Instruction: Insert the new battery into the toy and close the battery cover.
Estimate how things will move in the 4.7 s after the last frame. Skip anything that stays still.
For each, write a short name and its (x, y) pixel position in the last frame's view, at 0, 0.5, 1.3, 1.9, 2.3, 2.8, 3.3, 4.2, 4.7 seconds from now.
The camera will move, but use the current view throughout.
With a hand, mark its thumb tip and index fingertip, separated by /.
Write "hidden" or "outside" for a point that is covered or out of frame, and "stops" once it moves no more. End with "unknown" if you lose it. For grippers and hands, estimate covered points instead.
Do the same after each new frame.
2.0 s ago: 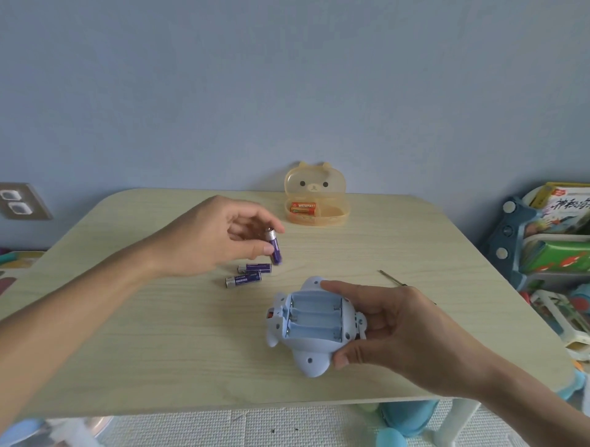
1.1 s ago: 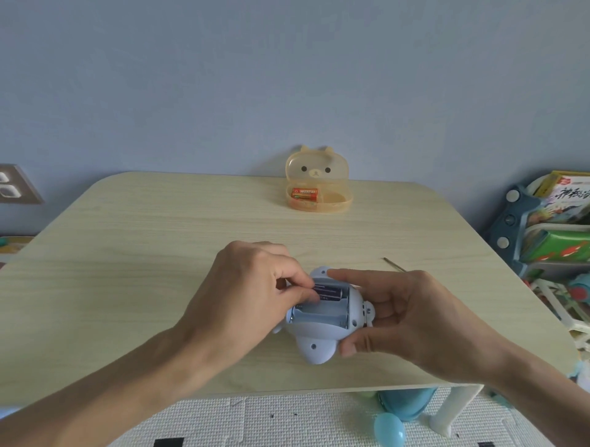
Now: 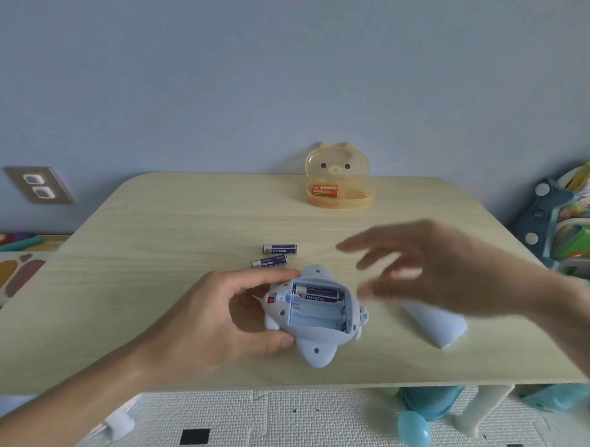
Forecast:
light blue plastic toy: (315, 313) (317, 315) (322, 313) (324, 317) (321, 318) (328, 318) (330, 317) (324, 318) (323, 321)
purple AA battery: (317, 293) (320, 294) (324, 295) (327, 294) (322, 294) (331, 298) (333, 298) (319, 290) (319, 294)
purple AA battery: (280, 249) (280, 249) (346, 279) (331, 307) (322, 309) (334, 314) (335, 313) (318, 305) (316, 308)
purple AA battery: (269, 262) (269, 262) (269, 262) (269, 262) (269, 262) (269, 262) (262, 263) (332, 301) (320, 324)
left hand: (286, 345)/(297, 279) (293, 340)/(299, 273) (299, 340)/(304, 274) (308, 345)/(314, 271) (311, 349)/(316, 273) (312, 348)/(316, 269) (313, 337)/(323, 273) (313, 346)/(319, 276) (305, 348)/(312, 277)
right hand: (358, 297)/(332, 252) (272, 241)/(263, 235) (362, 287)/(356, 273) (344, 314)/(336, 306) (333, 317)/(333, 316) (334, 253)/(332, 250) (262, 262)/(251, 252) (337, 313)/(330, 297) (332, 317)/(322, 314)

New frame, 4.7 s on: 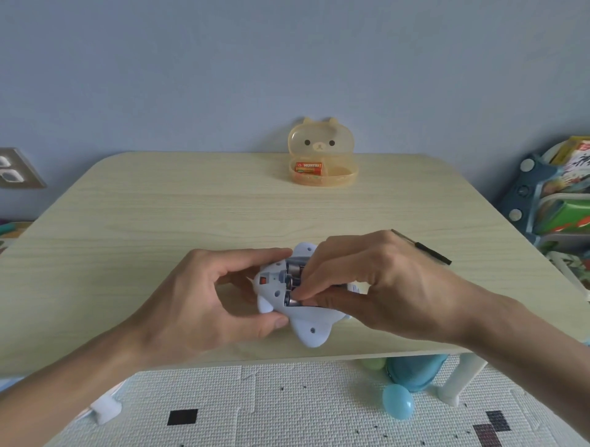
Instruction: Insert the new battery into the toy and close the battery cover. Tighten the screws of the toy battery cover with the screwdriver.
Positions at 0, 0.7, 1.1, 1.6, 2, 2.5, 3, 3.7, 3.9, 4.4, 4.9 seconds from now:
light blue plastic toy: (301, 295) (306, 290) (309, 286) (311, 285) (308, 289) (307, 291) (309, 290) (310, 281) stops
purple AA battery: (296, 268) (311, 268) (312, 265) (314, 264) hidden hidden hidden hidden hidden hidden hidden
purple AA battery: (293, 283) (312, 283) (314, 280) (317, 280) hidden hidden hidden hidden hidden hidden hidden
purple AA battery: (297, 299) (311, 299) (315, 295) (316, 294) (302, 293) hidden hidden hidden hidden hidden hidden
light blue battery cover: (416, 291) (416, 291) (416, 291) (345, 238) (315, 266) (320, 271) (319, 279) (323, 271) (324, 269) (325, 272) (325, 278)
small black screwdriver: (422, 247) (422, 247) (422, 247) (422, 247) (422, 247) (422, 247) (422, 247) (422, 247) (422, 247) (395, 223) (351, 246)
left hand: (282, 322)/(290, 251) (282, 321)/(292, 246) (288, 318)/(296, 245) (297, 313)/(301, 246) (288, 311)/(301, 254) (291, 288)/(299, 249) (285, 263)/(297, 249) (299, 301)/(301, 243) (293, 302)/(299, 239) (293, 307)/(297, 241) (298, 304)/(293, 245)
right hand: (309, 291)/(299, 288) (425, 256)/(414, 238) (403, 318)/(408, 269) (351, 276)/(341, 214) (322, 297)/(309, 236) (329, 311)/(315, 251) (324, 315)/(311, 255) (411, 256)/(403, 219) (436, 262)/(442, 251) (428, 227)/(420, 219) (382, 243)/(374, 236)

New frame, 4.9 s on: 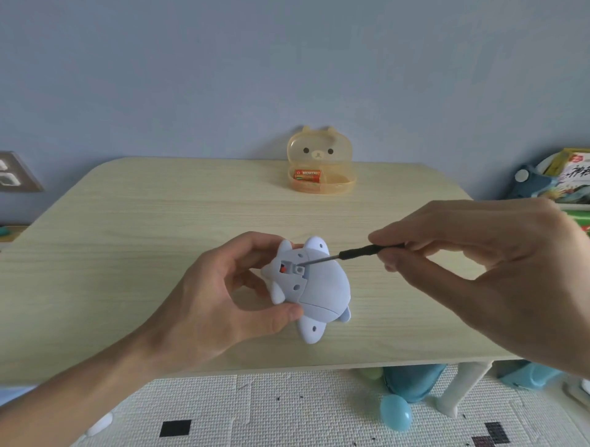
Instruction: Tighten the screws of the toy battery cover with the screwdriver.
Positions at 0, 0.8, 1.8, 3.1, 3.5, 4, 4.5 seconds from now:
light blue plastic toy: (308, 288) (313, 290) (313, 291) (316, 289) (313, 278) (259, 196) (249, 160)
light blue battery cover: (324, 285) (328, 285) (329, 286) (329, 283) (321, 271) (262, 196) (249, 160)
small black screwdriver: (352, 253) (338, 252) (339, 250) (349, 271) (391, 242) (418, 250) (426, 237)
left hand: (297, 312)/(292, 252) (300, 314)/(297, 240) (300, 311)/(297, 238) (298, 315)/(298, 240) (289, 299)/(292, 244) (234, 210)/(238, 178) (227, 174)/(226, 149)
right hand: (382, 250)/(373, 243) (350, 243)/(356, 247) (361, 249)/(351, 248) (363, 267)/(361, 281) (403, 246)/(394, 254) (424, 252)/(421, 257) (433, 242)/(431, 248)

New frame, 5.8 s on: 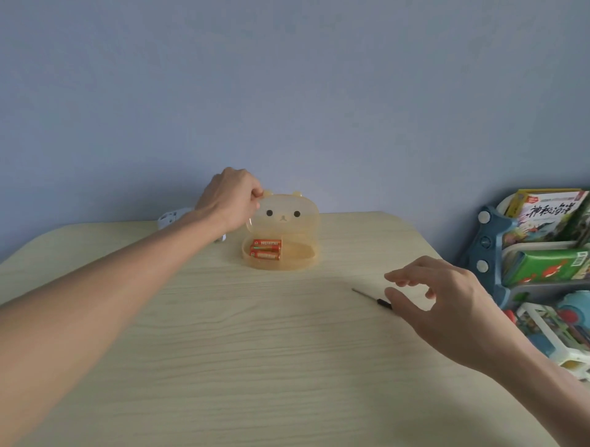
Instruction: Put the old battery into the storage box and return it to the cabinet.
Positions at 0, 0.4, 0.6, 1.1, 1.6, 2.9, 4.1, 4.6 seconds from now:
small black screwdriver: (380, 301) hidden hidden hidden hidden outside hidden hidden
yellow bear-face storage box: (281, 235) (266, 276) (255, 284) (264, 303) (265, 304) outside hidden hidden
left hand: (249, 202)/(255, 202) (232, 245)/(235, 231) (226, 262)/(230, 241) (236, 309)/(248, 275) (240, 318)/(250, 279) outside unknown
right hand: (388, 289)/(384, 278) (290, 327)/(304, 231) (281, 296)/(298, 217) (297, 302)/(292, 271) (295, 318)/(292, 272) outside unknown

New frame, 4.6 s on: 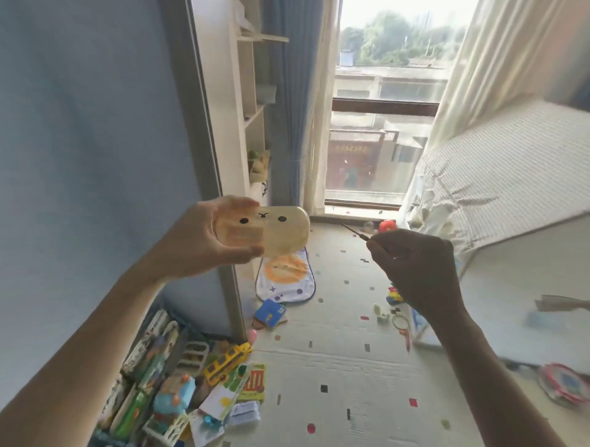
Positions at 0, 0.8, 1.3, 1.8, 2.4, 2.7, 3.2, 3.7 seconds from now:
small black screwdriver: (259, 209) (357, 135) (360, 108) (345, 94) (294, 82) (275, 84) (258, 100) (257, 105)
yellow bear-face storage box: (264, 230) (310, 132) (326, 107) (320, 95) (279, 88) (265, 92) (255, 103) (253, 108)
left hand: (266, 258)/(258, 208) (309, 138)/(309, 123) (326, 109)/(323, 100) (321, 97)/(317, 89) (283, 90)/(274, 85) (271, 94)/(258, 88) (259, 104)/(251, 103) (255, 108)/(246, 105)

